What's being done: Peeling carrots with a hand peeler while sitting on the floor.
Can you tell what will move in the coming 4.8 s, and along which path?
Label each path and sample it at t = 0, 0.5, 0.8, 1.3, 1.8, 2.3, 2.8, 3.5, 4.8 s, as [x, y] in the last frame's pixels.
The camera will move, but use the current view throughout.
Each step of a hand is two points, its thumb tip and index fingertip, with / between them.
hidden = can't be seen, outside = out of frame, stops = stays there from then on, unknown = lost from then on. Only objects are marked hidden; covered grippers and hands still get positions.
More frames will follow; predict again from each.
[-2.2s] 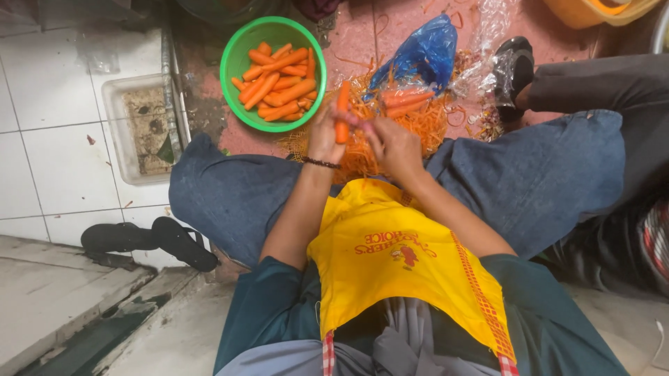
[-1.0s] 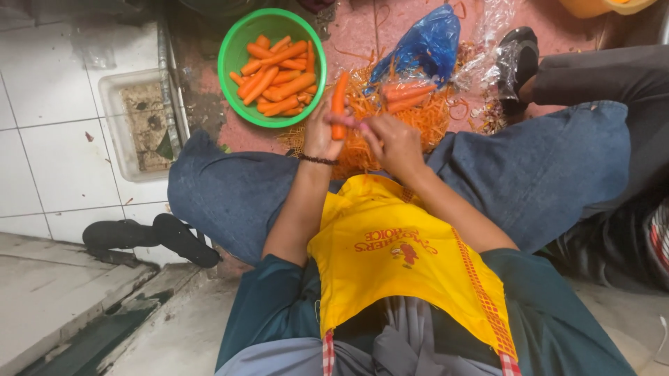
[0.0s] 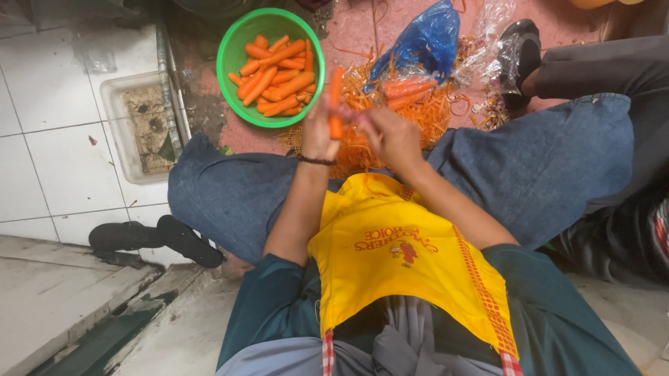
pink hand peeler: [353, 116] [345, 132] [397, 69] [357, 117] [345, 133] [351, 123] [358, 111] [358, 109] [341, 140]
left hand: [318, 94]/[331, 88] [316, 97]/[327, 83] [336, 102]/[352, 89] [323, 97]/[337, 90] [318, 96]/[329, 81] [319, 94]/[333, 81] [326, 98]/[340, 82] [329, 103]/[338, 85] [315, 95]/[329, 80]
right hand: [360, 123]/[361, 118] [356, 139]/[358, 131] [401, 83]/[405, 80] [359, 126]/[363, 120] [355, 142]/[359, 134] [366, 125]/[370, 120] [362, 123]/[370, 118] [363, 119]/[368, 114] [351, 147]/[357, 139]

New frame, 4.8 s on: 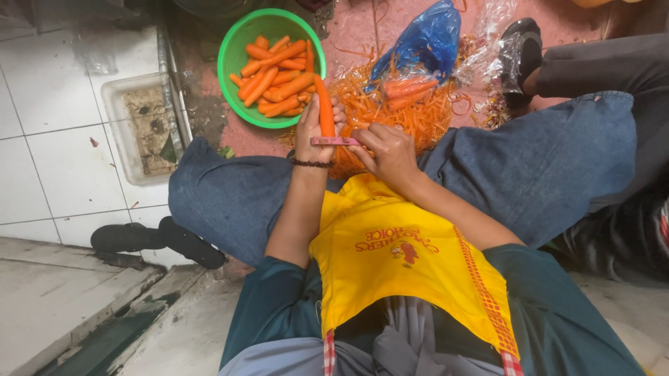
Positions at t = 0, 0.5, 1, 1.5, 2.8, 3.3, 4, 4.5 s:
pink hand peeler: [341, 141] [344, 137] [361, 114] [380, 95] [372, 100] [420, 74] [385, 88] [383, 84]
slightly curved carrot: [325, 108] [327, 108] [337, 114] [344, 119] [352, 111] [288, 102] [266, 93] [266, 93]
clear plastic bag of carrots: [409, 92] [409, 92] [409, 92] [409, 92] [409, 92] [402, 91] [386, 111] [364, 117]
left hand: [315, 95]/[329, 81] [316, 97]/[329, 83] [330, 102]/[344, 97] [339, 106]/[355, 97] [356, 118]/[350, 101] [313, 96]/[293, 84] [352, 117]/[346, 108] [349, 98]/[351, 103]
right hand: [351, 147]/[357, 139] [353, 145]/[358, 137] [373, 121]/[378, 118] [389, 101]/[392, 101] [379, 101]/[385, 97] [421, 89]/[425, 83] [385, 106]/[389, 106] [375, 102]/[375, 99]

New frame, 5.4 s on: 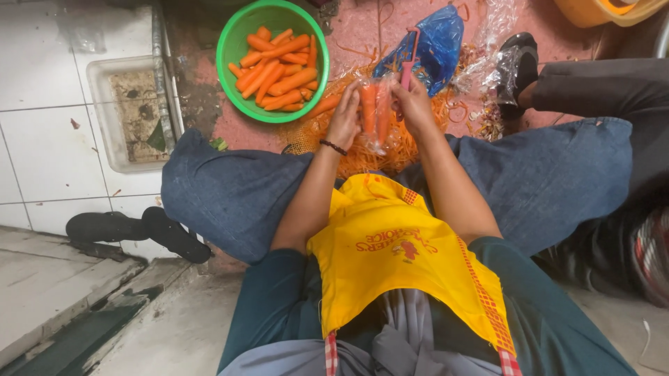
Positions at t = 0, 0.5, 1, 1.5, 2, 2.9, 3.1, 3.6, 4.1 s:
pink hand peeler: [408, 69] [390, 74] [368, 102] [381, 85] [406, 69] [415, 68] [441, 57] [420, 57] [363, 108]
long tapered carrot: [368, 109] [363, 114] [347, 128] [363, 130] [382, 120] [382, 107] [365, 101] [393, 96] [341, 95]
clear plastic bag of carrots: [376, 113] [362, 118] [353, 128] [361, 132] [378, 124] [385, 100] [397, 99] [437, 81] [418, 85]
left hand: [357, 91]/[364, 80] [343, 91]/[345, 86] [335, 89]/[340, 96] [347, 94]/[353, 100] [373, 101]/[369, 93] [398, 120]/[385, 99] [367, 100]/[362, 97] [390, 111]/[392, 107] [336, 90]/[347, 88]
right hand: [392, 82]/[392, 81] [379, 88]/[378, 91] [363, 119]/[352, 101] [365, 100]/[365, 102] [384, 83]/[383, 81] [395, 81]/[393, 80] [421, 69]/[424, 65] [402, 68]/[405, 61] [372, 124]/[372, 121]

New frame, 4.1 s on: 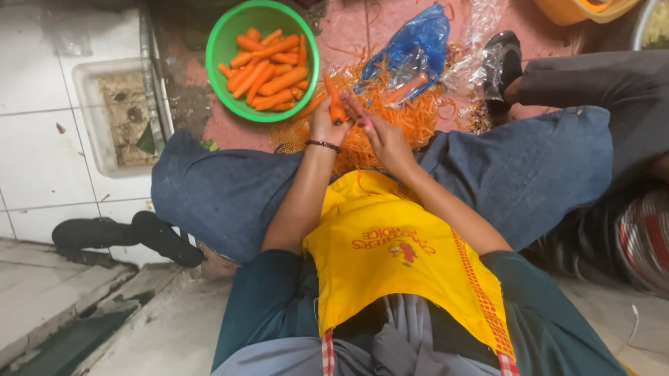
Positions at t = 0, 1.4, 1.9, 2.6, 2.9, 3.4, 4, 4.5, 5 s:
pink hand peeler: [358, 112] [354, 116] [384, 76] [397, 72] [350, 121] [348, 121] [361, 112] [391, 78] [399, 74]
long tapered carrot: [334, 99] [335, 102] [362, 112] [362, 110] [336, 99] [334, 99] [342, 101] [354, 106] [365, 111]
left hand: [329, 95]/[340, 92] [327, 99]/[340, 98] [352, 108]/[363, 99] [350, 108]/[362, 99] [325, 98]/[333, 86] [323, 96]/[337, 96] [333, 99]/[343, 88] [344, 101]/[357, 97] [352, 109]/[364, 98]
right hand: [366, 128]/[367, 125] [363, 127]/[369, 125] [387, 90]/[393, 90] [400, 84]/[404, 85] [357, 133]/[361, 129] [360, 129]/[367, 128] [374, 125]/[377, 123] [399, 95]/[400, 93] [401, 92]/[402, 91]

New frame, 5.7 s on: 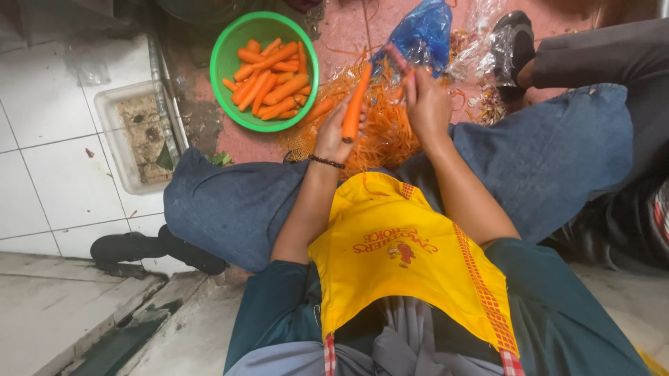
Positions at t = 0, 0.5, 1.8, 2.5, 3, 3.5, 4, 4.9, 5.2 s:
pink hand peeler: [401, 62] [385, 70] [397, 64] [382, 89] [387, 70] [344, 131] [367, 92] [371, 102] [355, 115]
long tapered carrot: [358, 102] [359, 105] [358, 102] [348, 100] [360, 103] [329, 98] [351, 105] [344, 101] [344, 100]
left hand: [344, 99]/[358, 93] [346, 102]/[359, 94] [347, 104]/[359, 92] [340, 98]/[348, 82] [349, 102]/[361, 87] [319, 96]/[331, 90] [340, 103]/[350, 97] [338, 99]/[350, 89] [336, 101]/[345, 89]
right hand: [407, 77]/[411, 79] [394, 82]/[399, 87] [401, 77]/[404, 73] [387, 96]/[388, 92] [390, 82]/[397, 84] [352, 139]/[360, 136] [373, 101]/[377, 101] [377, 112]/[378, 106] [359, 125]/[367, 121]

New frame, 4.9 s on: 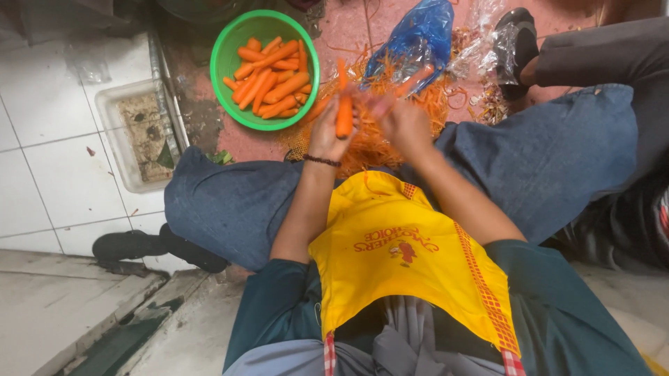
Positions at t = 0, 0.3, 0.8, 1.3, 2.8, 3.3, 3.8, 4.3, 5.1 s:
pink hand peeler: [370, 101] [355, 114] [348, 130] [371, 104] [390, 96] [424, 124] [557, 348] [555, 341] [342, 126]
long tapered carrot: [344, 100] [343, 100] [336, 99] [346, 104] [265, 67] stops
left hand: [337, 98]/[350, 89] [335, 101]/[344, 89] [327, 100]/[337, 85] [338, 103]/[347, 88] [328, 111]/[327, 111] [330, 112]/[325, 103] [329, 120]/[329, 113] [333, 116]/[324, 108] [318, 111]/[330, 115]
right hand: [376, 112]/[378, 105] [359, 125]/[367, 121] [362, 138]/[367, 134] [379, 113]/[383, 110] [399, 109]/[402, 101] [438, 89]/[427, 96] outside [640, 345]/[605, 324] [349, 137]/[353, 131]

